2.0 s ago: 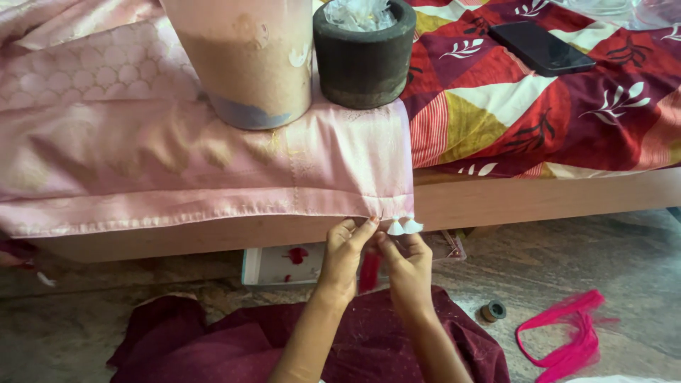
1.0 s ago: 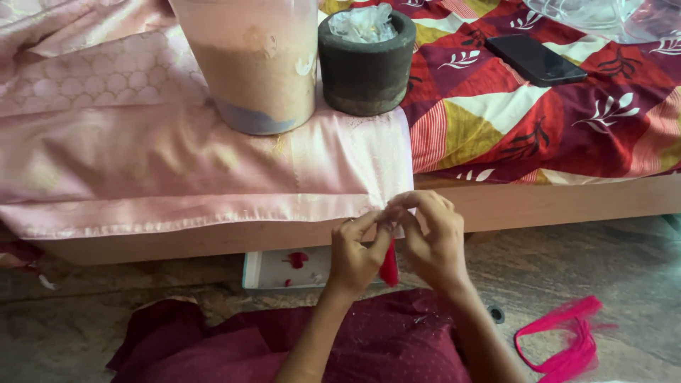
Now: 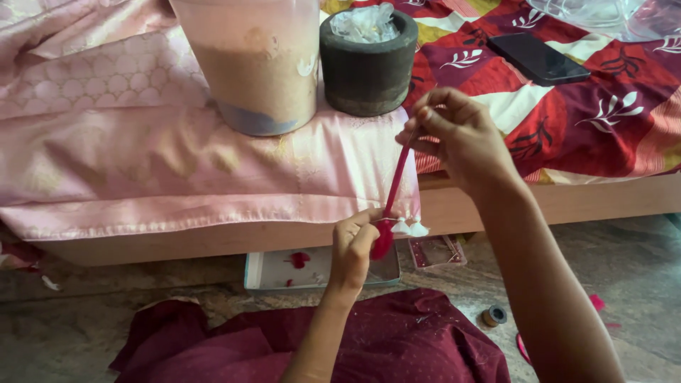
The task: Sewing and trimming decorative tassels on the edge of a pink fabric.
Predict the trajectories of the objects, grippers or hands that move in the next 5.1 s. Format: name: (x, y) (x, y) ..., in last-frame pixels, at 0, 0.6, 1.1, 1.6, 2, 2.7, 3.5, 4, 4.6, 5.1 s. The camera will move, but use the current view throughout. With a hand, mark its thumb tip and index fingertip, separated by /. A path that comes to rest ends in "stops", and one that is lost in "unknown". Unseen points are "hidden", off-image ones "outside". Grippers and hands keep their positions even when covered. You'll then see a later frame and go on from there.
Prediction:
crimson thread tassel: (390, 202) (399, 182) (406, 169) (405, 169) (406, 161) (407, 165) (407, 164) (419, 261) (382, 264) (371, 235)
sewing needle: (416, 128) (430, 91) (450, 55) (452, 57) (458, 51) (450, 50) (450, 56) hidden hidden hidden
left hand: (375, 231)/(398, 220) (379, 230)/(399, 223) (391, 228)/(397, 219) (386, 232)/(379, 229) (365, 223)/(363, 229) (359, 206)/(397, 215) (391, 225)/(401, 220) (386, 226)/(373, 221) (378, 231)/(369, 235) (368, 245)/(359, 245)
right hand: (422, 109)/(421, 110) (445, 65)/(442, 65) (454, 48)/(446, 50) (451, 56)/(448, 56) (459, 50)/(456, 50) (452, 49)/(444, 50) (458, 49)/(452, 45) (493, 280)/(484, 286) (377, 322)/(374, 322) (374, 231)/(368, 234)

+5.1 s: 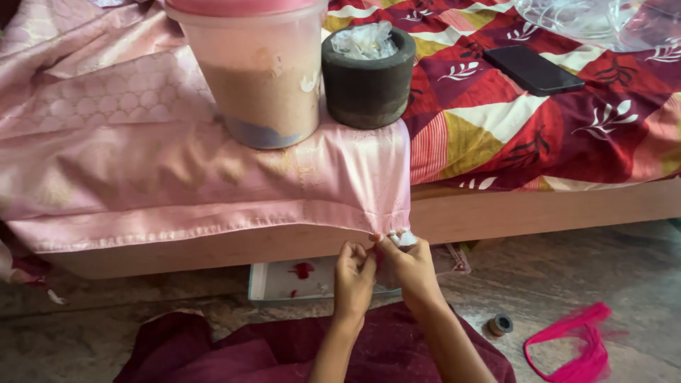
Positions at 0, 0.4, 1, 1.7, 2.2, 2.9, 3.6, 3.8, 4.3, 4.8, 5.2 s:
crimson thread tassel: (378, 240) (386, 237) (384, 233) (390, 235) (385, 266) (387, 261) (387, 256) (395, 262) (390, 266) (393, 250) (391, 279)
beige comb: hidden hidden hidden hidden hidden (459, 276) (460, 292) (471, 277) (471, 282) outside hidden
left hand: (375, 251)/(366, 251) (374, 233)/(382, 239) (386, 231)/(392, 236) (385, 238)/(391, 236) (386, 231)/(396, 237) (386, 224)/(396, 228) (385, 225)/(394, 228) (391, 230)/(399, 234) (388, 230)/(397, 239) (394, 237)/(402, 239) (392, 249)/(400, 250)
right hand: (380, 236)/(375, 240) (384, 245)/(375, 246) (390, 249)/(385, 245) (389, 243)/(381, 248) (395, 258)/(389, 254) (451, 283)/(436, 271) (447, 277)/(444, 258) (443, 252)/(432, 245) (443, 269)/(424, 258) outside/(423, 381) (400, 244)/(396, 255)

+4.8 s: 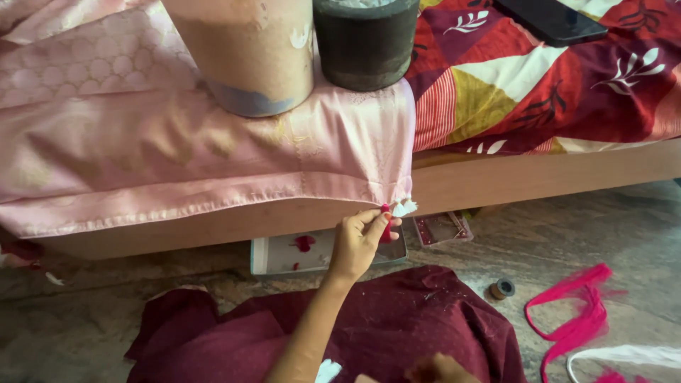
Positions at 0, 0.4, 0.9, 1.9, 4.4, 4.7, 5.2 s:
crimson thread tassel: (386, 227) (385, 256) (385, 246) hidden (371, 223) stops
beige comb: (366, 379) hidden hidden hidden hidden hidden outside
thin gold thread: hidden hidden (299, 152) (317, 150) hidden hidden hidden
left hand: (387, 214)/(395, 215) (385, 226)/(394, 226) (386, 216)/(395, 225) (392, 228)/(387, 219) (372, 208)/(370, 206) stops
right hand: (429, 359)/(421, 352) (394, 220)/(390, 232) (392, 227)/(378, 232) (328, 154)/(325, 143) unknown

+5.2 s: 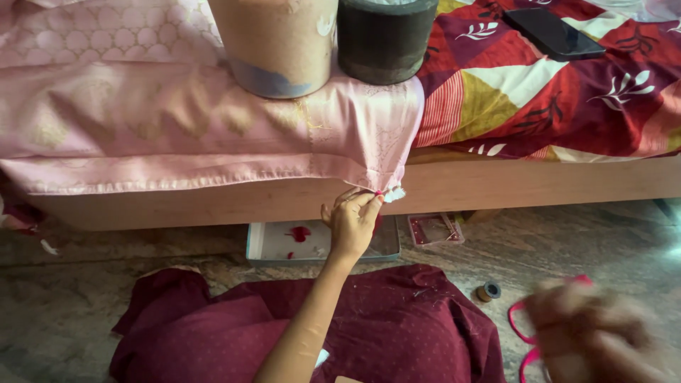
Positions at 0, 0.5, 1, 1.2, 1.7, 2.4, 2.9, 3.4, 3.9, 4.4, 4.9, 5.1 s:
crimson thread tassel: (378, 215) (382, 221) (383, 235) (384, 234) (396, 208) (375, 229) (384, 211) (371, 228) (380, 210) (383, 213) (376, 215) (378, 217)
thin gold thread: hidden hidden (394, 206) (394, 206) (405, 193) (382, 202) (390, 211) (385, 208) (380, 206) (387, 210) stops
left hand: (382, 199)/(379, 199) (385, 201)/(383, 202) (387, 207)/(394, 212) (389, 208)/(400, 214) (397, 211)/(401, 216) (385, 215)/(383, 215) (384, 216)/(389, 216) (383, 211)/(383, 210) (383, 213)/(386, 211) (382, 214)/(390, 217) (382, 216)/(381, 215) (380, 216)/(378, 214)
right hand: (591, 343)/(586, 333) (498, 351)/(490, 341) (402, 202)/(399, 204) (404, 207)/(403, 203) (429, 183)/(413, 176) (389, 195)/(382, 190) (400, 221)/(392, 209) (363, 194)/(371, 193) (400, 212)/(391, 202) (401, 218)/(395, 209) (358, 198)/(370, 195) (372, 198)/(375, 201)

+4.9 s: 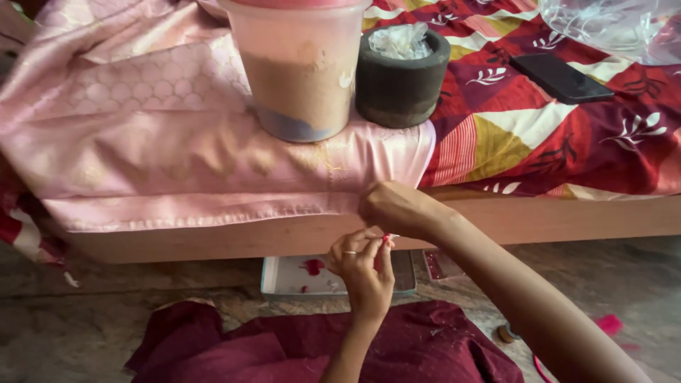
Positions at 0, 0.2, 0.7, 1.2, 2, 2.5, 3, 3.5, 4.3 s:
crimson thread tassel: (384, 243) (386, 244) (395, 266) (393, 249) (405, 259) (410, 236) (402, 268) (406, 258) (396, 250)
left hand: (390, 243)/(389, 242) (388, 244)/(386, 241) (393, 244)/(401, 245) (404, 241)/(400, 243) (402, 244)/(402, 243) (416, 251)/(414, 239) (402, 236)/(402, 234) (400, 240)/(395, 236) (387, 223)/(383, 225)
right hand: (367, 226)/(378, 222) (381, 225)/(383, 229) (406, 248)/(397, 234) (411, 246)/(405, 237) (411, 244)/(404, 244) (417, 234)/(412, 231) (413, 250)/(414, 245) (412, 245)/(412, 234) (414, 235)/(414, 234)

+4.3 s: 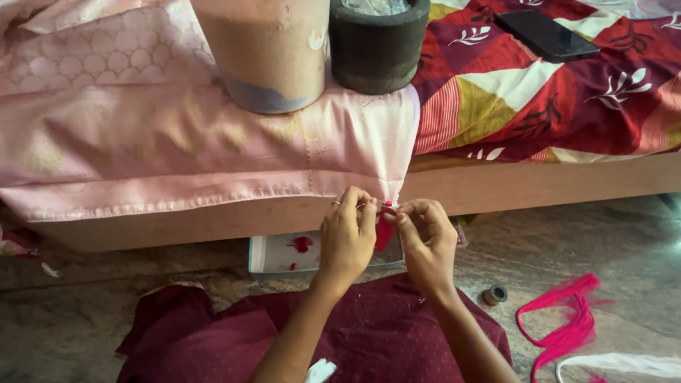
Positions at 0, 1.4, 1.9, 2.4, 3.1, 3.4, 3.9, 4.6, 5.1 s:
crimson thread tassel: (383, 230) (397, 236) (401, 230) (387, 243) (391, 222) stops
thin gold thread: (383, 207) (393, 208) (400, 203) (393, 210) (384, 220) (380, 216) (371, 202) stops
black-handled scissors: hidden hidden hidden hidden hidden hidden hidden (447, 302) (448, 283)
left hand: (375, 203)/(370, 205) (386, 206)/(387, 205) (388, 196)/(389, 209) (402, 203)/(398, 217) (377, 219)/(374, 215) (379, 226)/(383, 224) (363, 211)/(367, 211) (367, 207)/(372, 209) (368, 212)/(371, 215)
right hand: (403, 214)/(403, 212) (399, 219)/(397, 207) (426, 203)/(427, 197) (405, 204)/(405, 206) (390, 232)/(392, 229) (393, 250)/(394, 246) unknown

